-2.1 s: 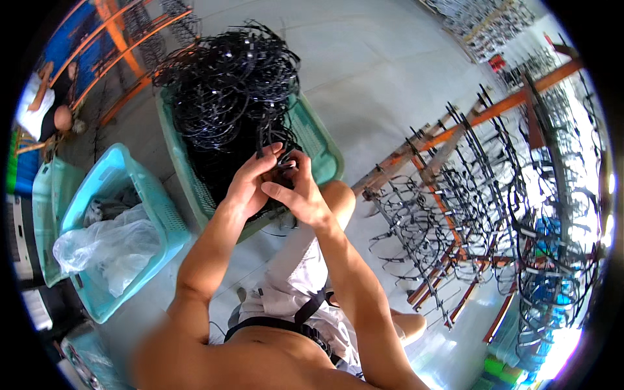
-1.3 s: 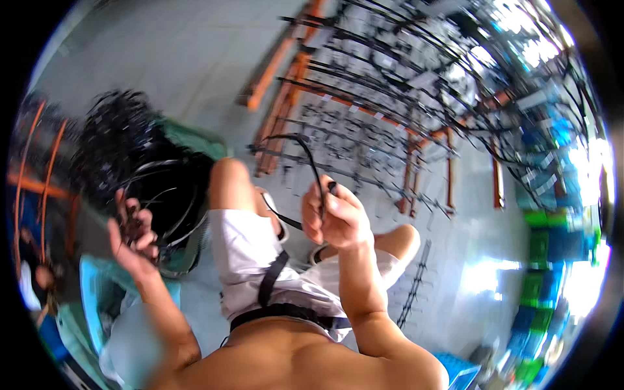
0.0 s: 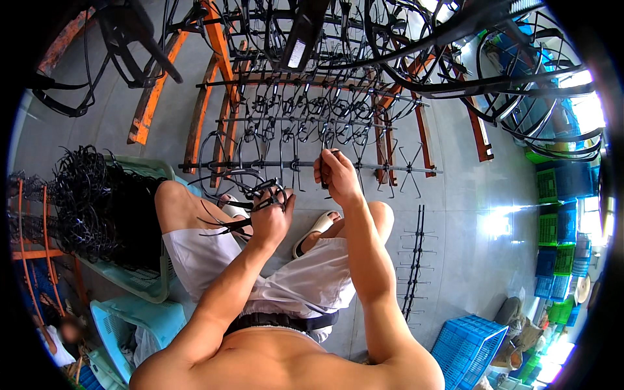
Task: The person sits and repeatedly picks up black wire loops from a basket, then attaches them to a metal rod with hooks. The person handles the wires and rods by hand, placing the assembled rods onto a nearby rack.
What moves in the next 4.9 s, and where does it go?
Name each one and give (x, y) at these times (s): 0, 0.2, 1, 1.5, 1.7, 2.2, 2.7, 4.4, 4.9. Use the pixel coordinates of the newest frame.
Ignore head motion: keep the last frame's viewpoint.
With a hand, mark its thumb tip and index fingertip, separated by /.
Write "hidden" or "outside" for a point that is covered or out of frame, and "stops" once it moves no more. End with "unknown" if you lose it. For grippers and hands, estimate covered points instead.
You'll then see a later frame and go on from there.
small bunch of black loops: (244, 195) (243, 196) (244, 193) (243, 187) (242, 187) (246, 188) (250, 192) (297, 241) (296, 230)
left hand: (294, 197)/(290, 193) (294, 196)/(290, 192) (293, 193)/(289, 191) (294, 185)/(292, 183) (294, 183)/(292, 183) (293, 192)/(289, 193) (296, 196)/(293, 192) (300, 262)/(309, 253) (310, 248)/(312, 239)
right hand: (326, 151)/(323, 160) (325, 152)/(322, 161) (326, 155)/(322, 162) (328, 157)/(322, 163) (328, 158)/(323, 165) (327, 155)/(322, 169) (327, 124)/(327, 140) (333, 288)/(330, 278) (328, 283)/(320, 290)

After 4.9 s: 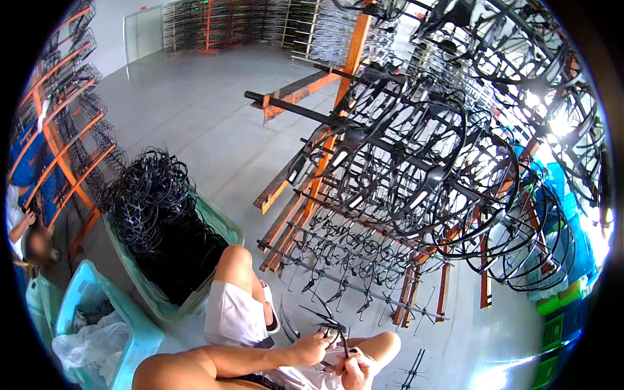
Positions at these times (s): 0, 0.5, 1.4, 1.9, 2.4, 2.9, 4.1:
small bunch of black loops: (322, 330) (314, 338) (327, 312) (325, 301) (326, 300) (330, 297) (338, 332)
black plastic loop: (344, 346) (340, 344) (424, 295) (389, 295) (389, 294) (387, 300) (391, 296)
left hand: (328, 346)/(331, 341) (332, 342)/(341, 339) (360, 327)/(359, 305) (355, 313)/(349, 308) (360, 310)/(350, 311) (361, 304)/(351, 305) (355, 342)/(359, 328)
right hand: (345, 365)/(337, 369) (347, 370)/(345, 359) (439, 293)/(436, 292) (391, 288)/(387, 289) (392, 287)/(390, 288) (389, 294)/(385, 297) (352, 347)/(357, 340)

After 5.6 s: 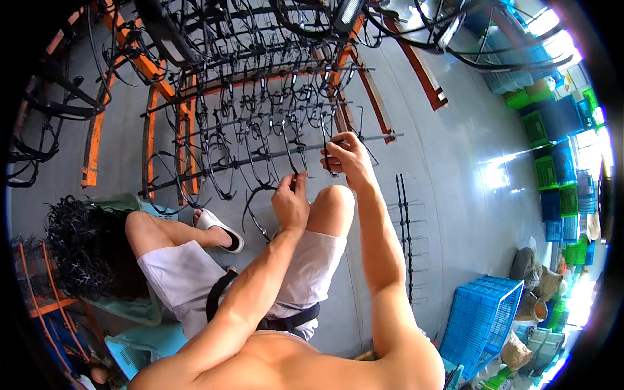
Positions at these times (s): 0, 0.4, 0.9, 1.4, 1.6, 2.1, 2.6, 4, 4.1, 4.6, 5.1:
small bunch of black loops: (268, 197) (267, 197) (265, 196) (265, 194) (264, 212) (279, 243) hidden hidden hidden hidden hidden
black plastic loop: hidden hidden hidden hidden hidden hidden (440, 173) (353, 135) (352, 135) (354, 136) (361, 145)
black plastic loop: hidden hidden hidden hidden hidden hidden (276, 220) (290, 188) stops
left hand: (303, 173)/(299, 179) (303, 173)/(297, 179) (302, 174)/(297, 179) (302, 176)/(298, 178) (297, 198)/(297, 188) (288, 238)/(271, 196) (288, 237)/(307, 224) (341, 171)/(333, 174) (340, 171)/(333, 174) (340, 171)/(334, 174) (338, 164)/(330, 169)
right hand: (330, 143)/(333, 141) (331, 147)/(335, 144) (331, 140)/(336, 139) (331, 139)/(337, 134) (325, 156)/(339, 138) (304, 232)/(301, 221) (437, 185)/(423, 172) (360, 125)/(357, 123) (359, 125)/(355, 123) (362, 127)/(359, 125) (367, 137)/(365, 139)

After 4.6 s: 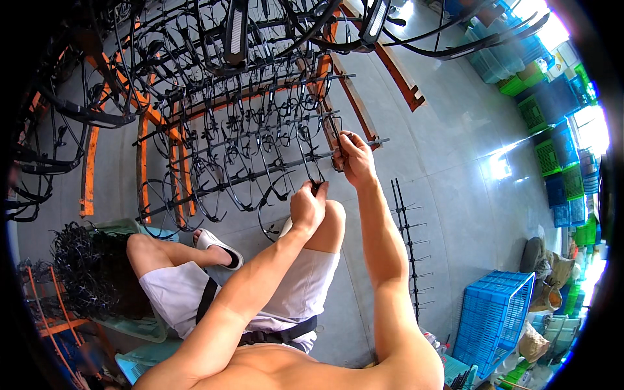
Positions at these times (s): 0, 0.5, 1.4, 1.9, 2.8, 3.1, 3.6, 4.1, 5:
black plastic loop: (336, 145) (344, 154) (344, 151) (345, 155) (345, 155) hidden hidden hidden hidden
black plastic loop: (276, 205) (274, 203) (274, 205) (267, 229) (225, 276) (275, 274) (401, 149) (342, 138) (347, 149)
left hand: (325, 183)/(320, 187) (322, 176)/(315, 182) (324, 181)/(318, 186) (313, 225)/(307, 219) (160, 212)/(158, 202) (197, 248)/(209, 243) (297, 193)/(297, 175) (296, 196)/(295, 189) (295, 187)/(294, 181)
right hand: (344, 135)/(341, 134) (349, 146)/(348, 148) (348, 136)/(345, 139) (356, 165)/(360, 161) (269, 275)/(245, 262) (312, 239)/(274, 238) (416, 147)/(406, 143) (359, 127)/(350, 128) (360, 169)/(360, 157)

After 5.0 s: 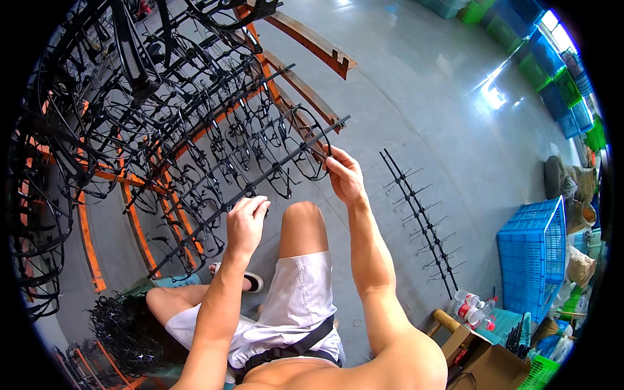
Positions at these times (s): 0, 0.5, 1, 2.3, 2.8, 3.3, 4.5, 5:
black plastic loop: (310, 143) (314, 141) (338, 126) (316, 134) stops
large bunch of black loops: hidden hidden hidden (155, 336) (146, 344) (140, 346) (214, 234) (213, 235)
black plastic loop: hidden hidden hidden hidden hidden (150, 298) (280, 151) (276, 150)
left hand: (266, 203)/(264, 198) (272, 208)/(269, 203) (193, 282)/(184, 276) (162, 350)/(155, 346) (148, 356)/(141, 338) (153, 363)/(134, 333) (253, 233)/(245, 227) (248, 231)/(245, 225)
right hand: (328, 160)/(325, 147) (334, 153)/(332, 140) (361, 116)/(358, 114) (164, 325)/(166, 333) (150, 335)/(157, 332) (161, 294)/(150, 297) (294, 142)/(291, 148) (295, 142)/(288, 148)

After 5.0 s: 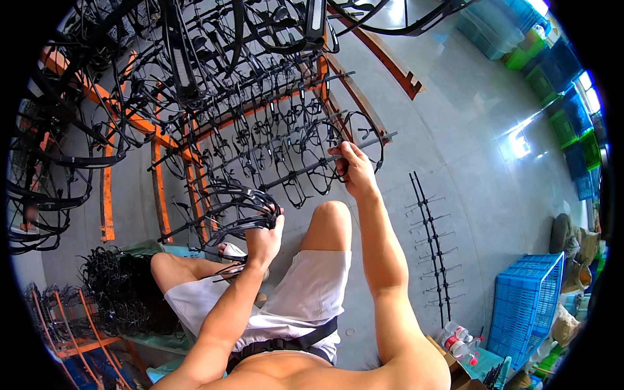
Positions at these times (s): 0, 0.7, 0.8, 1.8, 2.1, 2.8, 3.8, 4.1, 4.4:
large bunch of black loops: (244, 213) (245, 205) (245, 203) (245, 251) (248, 262) (226, 254) (238, 230) (236, 223) (236, 223)
black plastic loop: hidden hidden hidden hidden (277, 245) (331, 192) (297, 174) stops
left hand: (281, 217)/(278, 210) (277, 213)/(275, 207) (277, 213)/(275, 207) (235, 255)/(251, 224) (234, 280)/(245, 230) (274, 247)/(266, 223) (282, 219)/(277, 204) stops
right hand: (346, 143)/(337, 147) (343, 177)/(344, 158) (343, 176)/(344, 157) (276, 251)/(275, 253) (291, 243)/(290, 246) (349, 175)/(342, 176) (312, 166)/(306, 163) (312, 187)/(310, 175) (310, 188)/(313, 177)

